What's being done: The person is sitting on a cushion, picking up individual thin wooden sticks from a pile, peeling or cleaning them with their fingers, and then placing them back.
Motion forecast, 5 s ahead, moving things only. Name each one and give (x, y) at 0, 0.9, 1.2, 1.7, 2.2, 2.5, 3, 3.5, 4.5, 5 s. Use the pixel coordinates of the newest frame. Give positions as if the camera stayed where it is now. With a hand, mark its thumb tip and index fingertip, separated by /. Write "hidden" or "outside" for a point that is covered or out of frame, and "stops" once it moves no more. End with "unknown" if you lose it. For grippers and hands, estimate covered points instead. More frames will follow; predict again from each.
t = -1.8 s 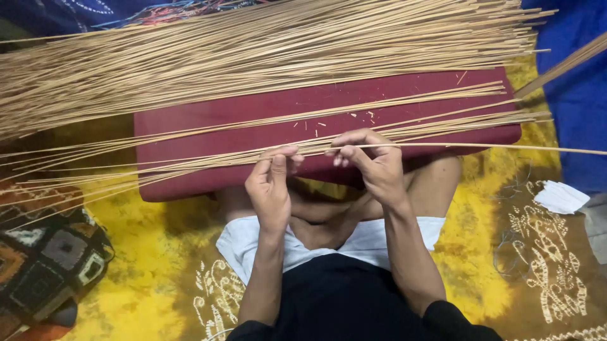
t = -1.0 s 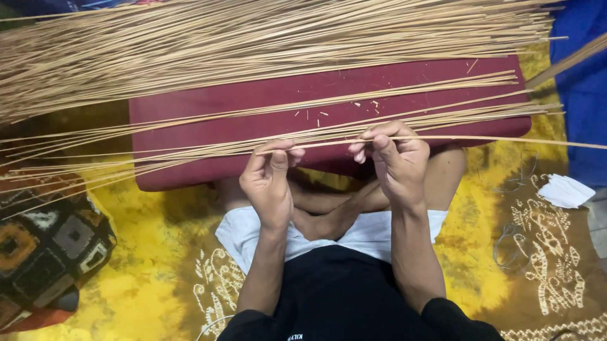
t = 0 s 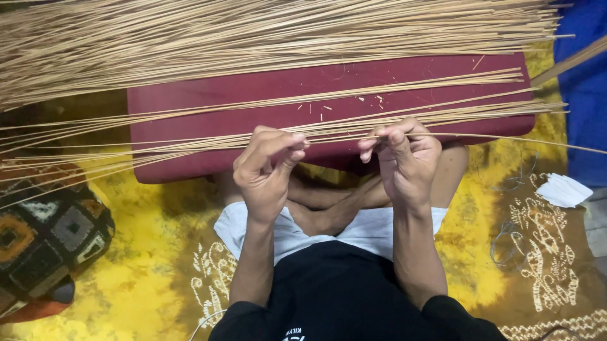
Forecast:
thin wooden stick: (451, 134) (446, 140) (445, 136) (442, 136) (440, 134) (438, 137) (442, 134) (438, 130) (437, 139) (434, 140)
left hand: (308, 148)/(304, 136) (283, 139)/(284, 137) (286, 147)/(282, 144) (301, 167)/(303, 150) (303, 154)/(305, 151) (307, 152)/(310, 153) (278, 150)/(285, 149) (228, 131)/(243, 136) (272, 141)/(275, 143) (276, 152)/(291, 159)
right hand: (396, 133)/(383, 135) (405, 137)/(388, 142) (403, 138)/(387, 145) (399, 137)/(384, 142) (398, 134)/(380, 138) (391, 135)/(374, 139) (396, 132)/(377, 135) (405, 123)/(385, 124) (385, 131)/(367, 138) (389, 136)/(372, 142)

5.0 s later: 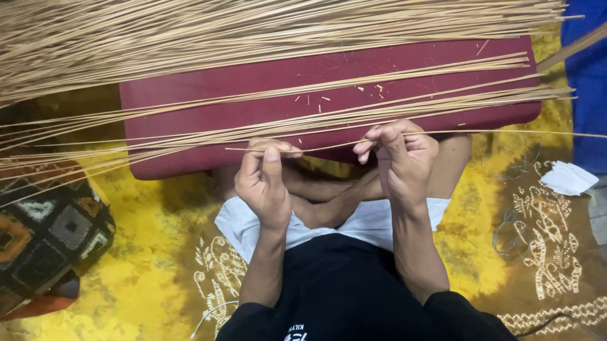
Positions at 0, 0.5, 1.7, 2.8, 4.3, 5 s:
left hand: (273, 147)/(289, 154) (241, 153)/(260, 145) (250, 164)/(263, 145) (252, 153)/(255, 137) (257, 145)/(268, 146) (270, 144)/(272, 145)
right hand: (389, 128)/(372, 135) (381, 140)/(361, 147) (388, 127)/(371, 135) (399, 123)/(379, 130) (400, 119)/(382, 126) (403, 117)/(384, 124)

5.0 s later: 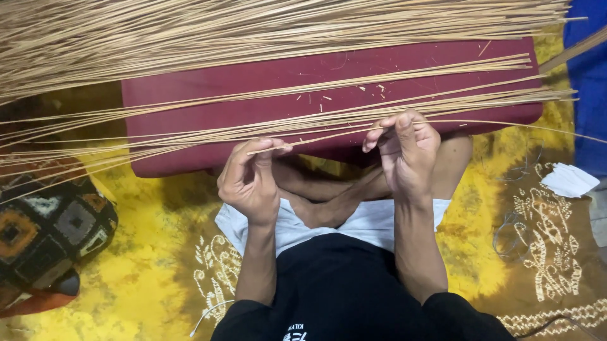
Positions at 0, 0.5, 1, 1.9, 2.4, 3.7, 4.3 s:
thin wooden stick: (441, 120) (443, 124) (439, 125) (442, 139) (444, 146) (443, 146) (434, 143)
left hand: (272, 142)/(273, 143) (280, 144)/(274, 147) (286, 151)/(281, 152) (288, 152)/(301, 156) (296, 154)/(307, 160) (307, 155)/(313, 154) (269, 153)/(283, 152)
right hand: (404, 116)/(386, 124) (399, 122)/(381, 130) (395, 123)/(377, 132) (343, 138)/(333, 159) (318, 154)/(315, 170) (319, 162)/(319, 161) (346, 146)/(313, 159)

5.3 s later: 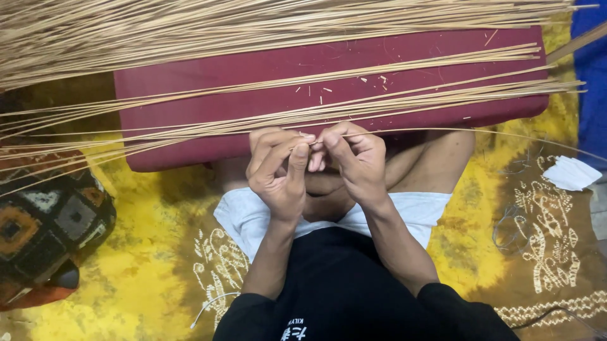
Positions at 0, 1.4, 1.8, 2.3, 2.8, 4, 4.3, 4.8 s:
thin wooden stick: (444, 130) (450, 146) (450, 150) (447, 148) (448, 146) (445, 156) (445, 145) (449, 143)
left hand: (305, 140)/(309, 141) (315, 152)/(321, 153) (308, 152)/(315, 153) (301, 150)/(313, 153) (299, 153)/(308, 157) (288, 147)/(301, 150) (304, 148)/(312, 151) (291, 162)/(314, 155)
right hand: (324, 133)/(311, 146) (326, 154)/(324, 159) (330, 155)/(319, 157) (347, 157)/(339, 153) (341, 160)/(334, 151) (353, 154)/(337, 143) (369, 138)/(353, 146) (368, 140)/(354, 149)

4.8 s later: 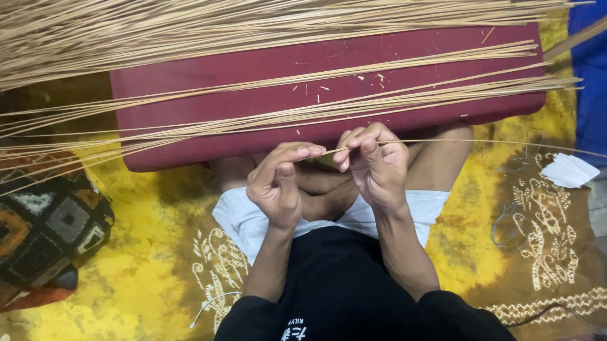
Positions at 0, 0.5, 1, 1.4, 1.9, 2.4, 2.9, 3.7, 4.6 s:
thin wooden stick: (446, 140) (446, 139) (444, 143) (442, 144) (438, 150) (427, 149) (421, 146) (421, 146) (420, 151)
left hand: (288, 161)/(311, 153) (327, 156)/(309, 155) (276, 158)/(290, 143) (291, 163)/(294, 135) (329, 158)/(314, 147) (261, 149)/(276, 141) (295, 150)/(298, 140) (255, 151)/(273, 128) (239, 165)/(283, 154)

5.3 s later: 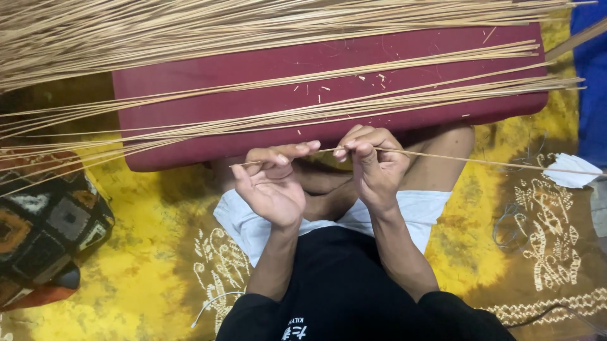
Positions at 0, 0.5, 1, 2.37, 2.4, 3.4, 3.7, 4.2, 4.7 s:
thin wooden stick: (421, 154) (422, 155) (425, 141) (425, 142) (425, 142) (417, 140) (402, 139) (382, 139) (353, 138)
left hand: (235, 168)/(282, 168) (227, 160)/(277, 170) (292, 143)/(299, 129) (256, 151)/(290, 163) (254, 151)/(289, 164) (243, 145)/(272, 136) (278, 143)/(307, 138) (275, 141)/(299, 139) (259, 141)/(282, 140)
right hand: (362, 144)/(348, 148) (359, 146)/(345, 151) (371, 129)/(351, 138) (373, 129)/(354, 139) (373, 129)/(354, 139) (380, 128)/(355, 133) (350, 131)/(338, 127) (358, 132)/(350, 116) (366, 129)/(354, 134)

